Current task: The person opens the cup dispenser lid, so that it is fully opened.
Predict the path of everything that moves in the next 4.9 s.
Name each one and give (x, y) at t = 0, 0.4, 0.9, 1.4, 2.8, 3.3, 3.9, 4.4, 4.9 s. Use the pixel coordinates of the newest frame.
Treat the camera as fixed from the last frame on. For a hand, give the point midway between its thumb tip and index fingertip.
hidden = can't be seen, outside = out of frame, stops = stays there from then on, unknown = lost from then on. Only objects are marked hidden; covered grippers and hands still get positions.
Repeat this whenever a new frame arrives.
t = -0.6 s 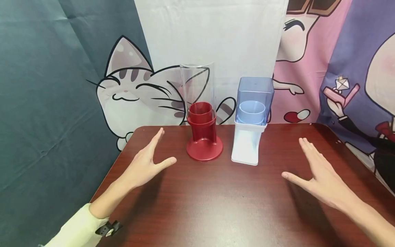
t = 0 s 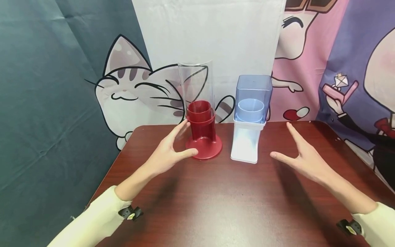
translucent blue square dispenser lid: (253, 98) (253, 98) (253, 98) (253, 98) (252, 100) (249, 102) (240, 116) (234, 127) (230, 135)
white cup dispenser base: (247, 134) (247, 134) (247, 134) (247, 134) (247, 136) (244, 141) (237, 157) (230, 170) (227, 177)
left hand: (192, 135) (206, 130) (219, 124) (229, 120) (238, 118) (234, 122) (224, 139) (215, 152) (212, 160)
right hand: (281, 137) (277, 129) (266, 122) (257, 116) (255, 116) (252, 119) (245, 135) (239, 147) (235, 156)

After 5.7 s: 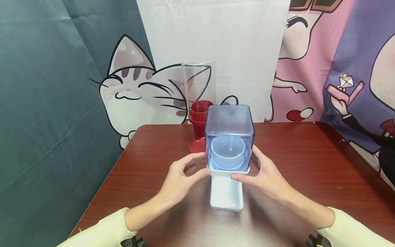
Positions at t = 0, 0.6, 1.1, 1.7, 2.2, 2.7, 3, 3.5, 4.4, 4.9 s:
translucent blue square dispenser lid: (230, 137) (230, 137) (230, 137) (231, 138) (228, 135) (224, 134) stops
left hand: (209, 164) (202, 148) (209, 148) (214, 152) (216, 154) (213, 155) (211, 156) (210, 158) (208, 151) (211, 154)
right hand: (235, 158) (243, 163) (242, 169) (238, 166) (235, 159) (231, 158) (231, 155) (232, 152) (238, 155) (238, 155)

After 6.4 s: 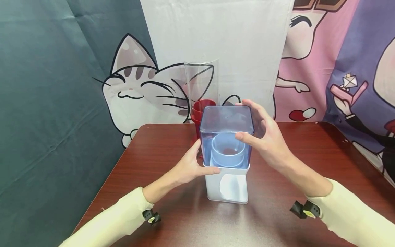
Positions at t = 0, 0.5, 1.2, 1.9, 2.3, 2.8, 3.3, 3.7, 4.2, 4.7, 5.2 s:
translucent blue square dispenser lid: (227, 136) (227, 136) (228, 136) (229, 136) (228, 137) (229, 136) (233, 133) (247, 123) (262, 114) (264, 111) (253, 118)
white cup dispenser base: (227, 174) (227, 175) (228, 175) (228, 174) (228, 175) (229, 175) (228, 175) (228, 174) (228, 174) (224, 173) (195, 154)
left hand: (216, 154) (217, 154) (217, 154) (217, 155) (217, 155) (217, 156) (217, 156) (217, 155) (217, 156) (212, 155) (182, 139)
right hand: (239, 118) (236, 118) (236, 120) (237, 119) (237, 120) (237, 118) (242, 113) (260, 99) (278, 91) (279, 92) (263, 100)

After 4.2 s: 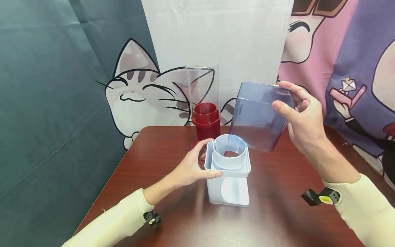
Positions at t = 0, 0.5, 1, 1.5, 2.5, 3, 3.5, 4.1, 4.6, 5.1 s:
translucent blue square dispenser lid: (260, 115) (261, 113) (251, 120) (253, 125) (248, 135) stops
white cup dispenser base: (228, 176) (224, 175) (196, 155) (167, 137) (161, 132) (160, 132) stops
left hand: (217, 158) (212, 156) (183, 140) (155, 124) (150, 120) (147, 121) (144, 112) (166, 106) (186, 109) (195, 114)
right hand: (276, 94) (277, 95) (262, 103) (261, 111) (255, 123) (256, 127) (258, 126) (256, 115) (236, 108) (219, 113)

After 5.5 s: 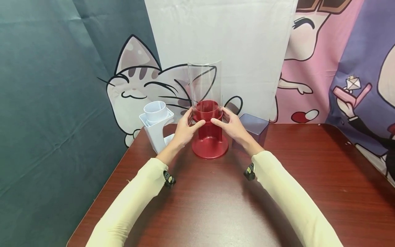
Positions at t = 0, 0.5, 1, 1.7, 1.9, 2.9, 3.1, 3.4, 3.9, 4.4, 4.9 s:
red cup dispenser with clear cylindrical lid: (207, 116) (209, 119) (213, 129) (218, 141) (219, 141) (222, 143) stops
left hand: (198, 113) (199, 115) (201, 127) (205, 143) (207, 143) (208, 141) (208, 136) (213, 134) (206, 128) (208, 133) (208, 136)
right hand: (216, 112) (215, 116) (221, 127) (227, 145) (228, 145) (240, 134) (238, 132) (239, 133) (237, 128) (233, 134) (232, 137)

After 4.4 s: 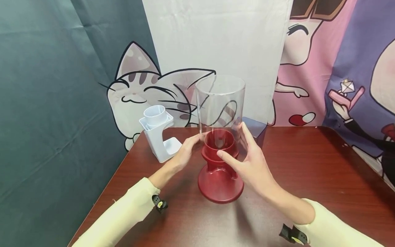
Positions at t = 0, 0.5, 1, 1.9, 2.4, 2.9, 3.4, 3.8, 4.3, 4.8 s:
left hand: (207, 135) (206, 138) (207, 139) (206, 141) (206, 146) (208, 151) (210, 153) (209, 152) (213, 145) (213, 147)
right hand: (230, 136) (229, 139) (230, 137) (231, 132) (229, 130) (230, 127) (229, 127) (229, 128) (234, 125) (232, 126)

